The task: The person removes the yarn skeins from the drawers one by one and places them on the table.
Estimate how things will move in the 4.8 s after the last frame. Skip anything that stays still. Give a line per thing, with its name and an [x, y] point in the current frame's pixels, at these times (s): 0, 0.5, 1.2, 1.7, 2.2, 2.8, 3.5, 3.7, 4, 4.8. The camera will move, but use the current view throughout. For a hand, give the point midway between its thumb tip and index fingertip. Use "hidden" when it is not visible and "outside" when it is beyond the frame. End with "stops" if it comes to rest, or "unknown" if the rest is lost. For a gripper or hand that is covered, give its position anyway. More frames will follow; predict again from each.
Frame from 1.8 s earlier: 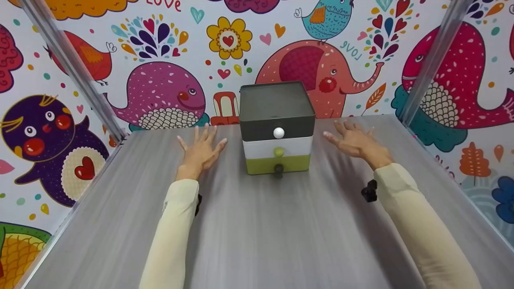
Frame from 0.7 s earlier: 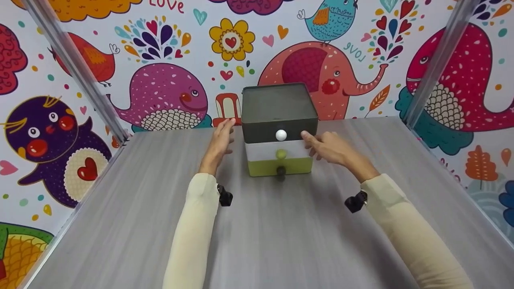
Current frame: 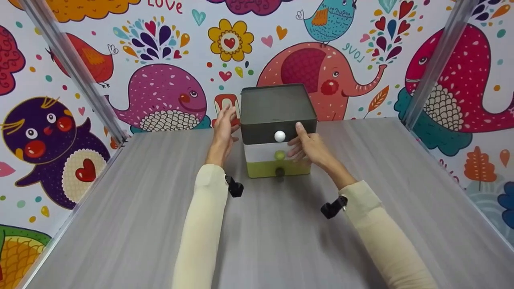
dark gray drawer with white knob: [279, 132] [279, 132] [279, 132] [279, 132] [279, 132] [280, 135] [281, 139] [282, 141] [282, 144] [284, 153]
left hand: [232, 110] [241, 111] [244, 113] [249, 116] [251, 116] stops
right hand: [291, 140] [279, 140] [279, 139] [278, 139] [279, 139] [280, 143] [280, 147] [281, 149] [282, 153] [284, 163]

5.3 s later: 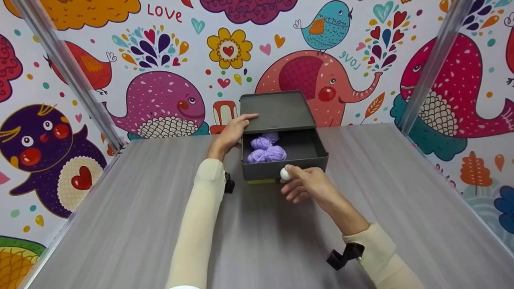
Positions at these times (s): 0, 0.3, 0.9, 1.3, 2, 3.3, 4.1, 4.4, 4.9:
dark gray drawer with white knob: [285, 167] [286, 170] [289, 178] [291, 185] stops
purple yarn skein: [267, 155] [267, 155] [267, 155] [267, 155] [267, 155] [267, 155] [267, 155] [267, 155] [265, 175]
right hand: [284, 178] [284, 183] [288, 191] [292, 199] [288, 202] [290, 189] [277, 170] [276, 171] [276, 177]

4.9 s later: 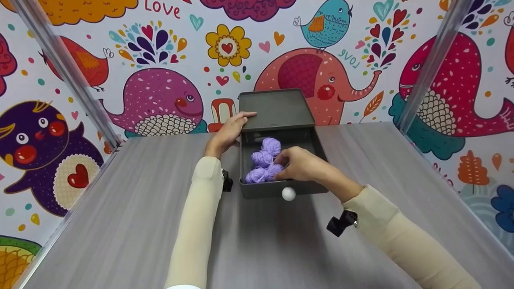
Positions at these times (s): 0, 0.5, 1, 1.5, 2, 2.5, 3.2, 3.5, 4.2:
purple yarn skein: [266, 173] [275, 167] [289, 151] [311, 137] [332, 128] [341, 130] [335, 147] [333, 150] [331, 157]
right hand: [275, 176] [283, 166] [299, 152] [321, 138] [342, 131] [350, 136] [343, 152] [339, 155] [332, 164]

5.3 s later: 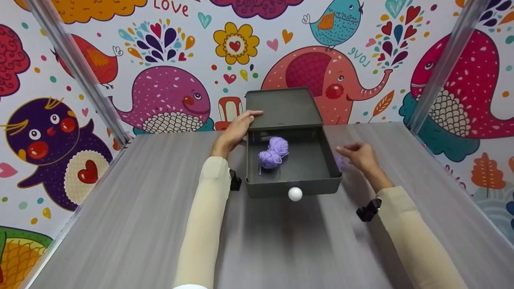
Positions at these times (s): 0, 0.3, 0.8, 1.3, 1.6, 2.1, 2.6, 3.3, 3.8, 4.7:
right hand: [340, 153] [342, 144] [337, 123] [319, 122] [310, 121] [291, 128] [275, 133] [275, 150] [278, 156] [289, 152]

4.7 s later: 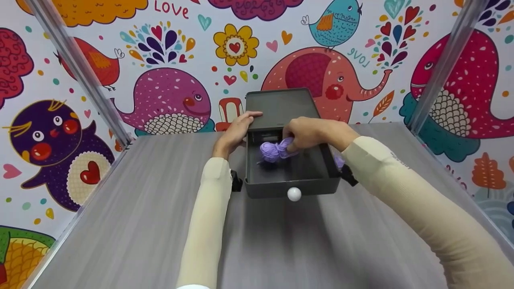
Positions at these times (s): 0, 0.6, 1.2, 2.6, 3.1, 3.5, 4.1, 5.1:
purple yarn skein: [277, 149] [291, 134] [312, 125] [344, 141] [350, 143] [353, 147] [349, 156] [348, 157]
right hand: [288, 152] [300, 137] [320, 129] [349, 145] [355, 151] [356, 156] [351, 164] [349, 151]

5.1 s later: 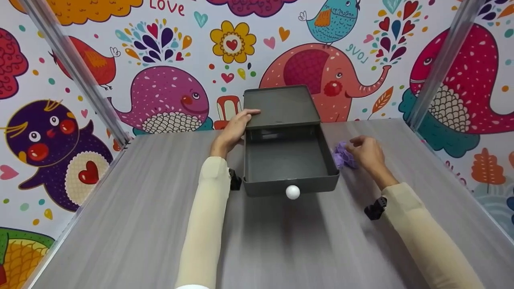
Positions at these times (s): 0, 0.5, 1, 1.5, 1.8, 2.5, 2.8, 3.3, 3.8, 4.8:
right hand: [348, 148] [340, 136] [328, 133] [322, 140] [313, 157] [301, 197] [297, 201] [288, 203] [285, 200] [285, 192]

